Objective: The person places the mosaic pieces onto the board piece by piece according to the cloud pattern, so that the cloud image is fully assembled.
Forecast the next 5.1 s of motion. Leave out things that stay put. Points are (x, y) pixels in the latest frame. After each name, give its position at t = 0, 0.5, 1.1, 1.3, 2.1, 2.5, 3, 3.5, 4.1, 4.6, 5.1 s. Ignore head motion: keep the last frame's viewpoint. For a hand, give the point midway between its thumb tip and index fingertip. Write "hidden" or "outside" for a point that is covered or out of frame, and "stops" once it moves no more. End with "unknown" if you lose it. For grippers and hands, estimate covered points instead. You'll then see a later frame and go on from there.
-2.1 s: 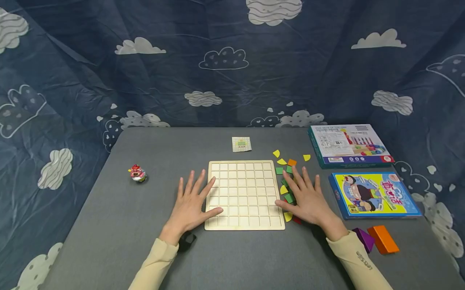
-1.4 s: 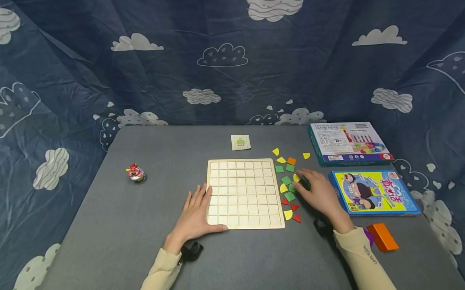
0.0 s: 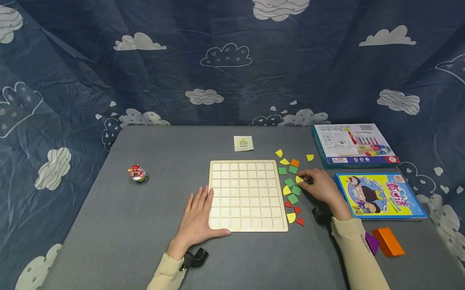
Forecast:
yellow quarter-circle mosaic piece: (299, 180) (300, 179) (291, 179) (279, 178) (241, 172) (236, 174) stops
right hand: (304, 179) (304, 179) (298, 178) (284, 177) (247, 171) (243, 172) (242, 172) (242, 172) (243, 173) (259, 169) (293, 160)

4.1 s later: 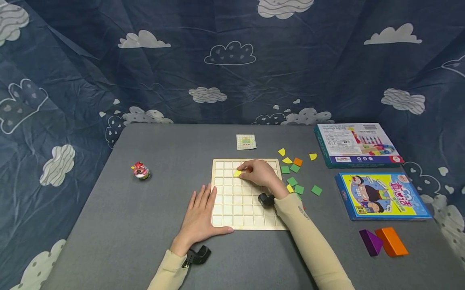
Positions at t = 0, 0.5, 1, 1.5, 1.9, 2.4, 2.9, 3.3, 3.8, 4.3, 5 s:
orange square mosaic piece: (298, 162) (298, 162) (298, 162) (298, 162) (297, 161) (298, 162) (297, 162) (294, 158) (266, 167) (250, 171) (245, 171)
right hand: (245, 172) (262, 167) (296, 159) (302, 159) (303, 161) (304, 162) (304, 161) (300, 158) (274, 167) (257, 170) (252, 170)

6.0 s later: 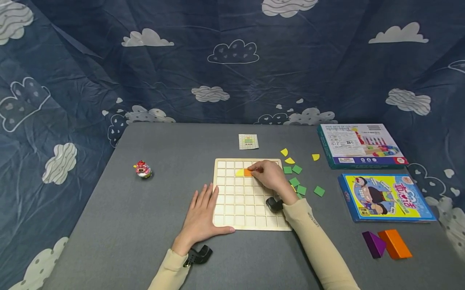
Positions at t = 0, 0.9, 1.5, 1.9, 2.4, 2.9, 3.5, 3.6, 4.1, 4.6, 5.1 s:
yellow quarter-circle mosaic piece: (285, 151) (285, 151) (285, 151) (284, 151) (284, 151) (272, 157) (259, 170) stops
right hand: (256, 171) (279, 156) (291, 150) (291, 151) (290, 150) (278, 158) (265, 170) stops

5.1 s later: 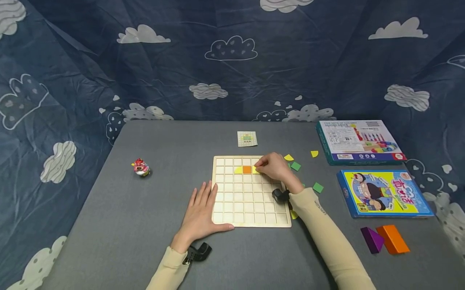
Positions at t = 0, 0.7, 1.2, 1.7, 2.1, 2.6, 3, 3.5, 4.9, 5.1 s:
yellow quarter-circle mosaic piece: (289, 187) (289, 187) (289, 187) (289, 187) (289, 186) (292, 185) (292, 185) (283, 180) (230, 177) (229, 178)
right hand: (262, 168) (273, 171) (292, 181) (296, 185) (296, 184) (298, 186) (298, 185) (289, 181) (237, 177) (236, 176)

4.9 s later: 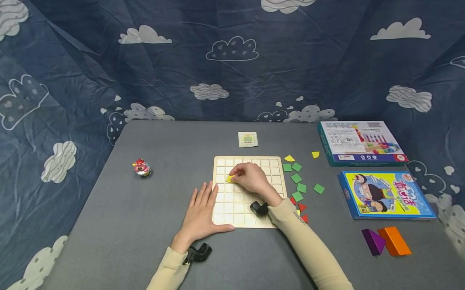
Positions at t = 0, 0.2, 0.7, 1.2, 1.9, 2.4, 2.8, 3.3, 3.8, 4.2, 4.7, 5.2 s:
green square mosaic piece: (287, 168) (287, 168) (287, 168) (287, 168) (287, 168) (287, 168) (287, 168) (287, 168) (287, 168) (289, 169) (287, 170) (269, 175)
right hand: (237, 177) (237, 177) (237, 178) (238, 177) (244, 176) (270, 167) (289, 163) (293, 166) (292, 167) (294, 169) (293, 169) (276, 174)

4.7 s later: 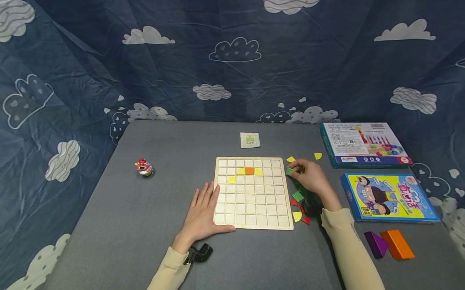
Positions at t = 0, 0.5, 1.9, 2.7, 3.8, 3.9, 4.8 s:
green square mosaic piece: (289, 171) (271, 175) (240, 179) stops
right hand: (295, 170) (278, 175) (248, 178) (248, 178) (265, 174) (272, 173) (305, 179)

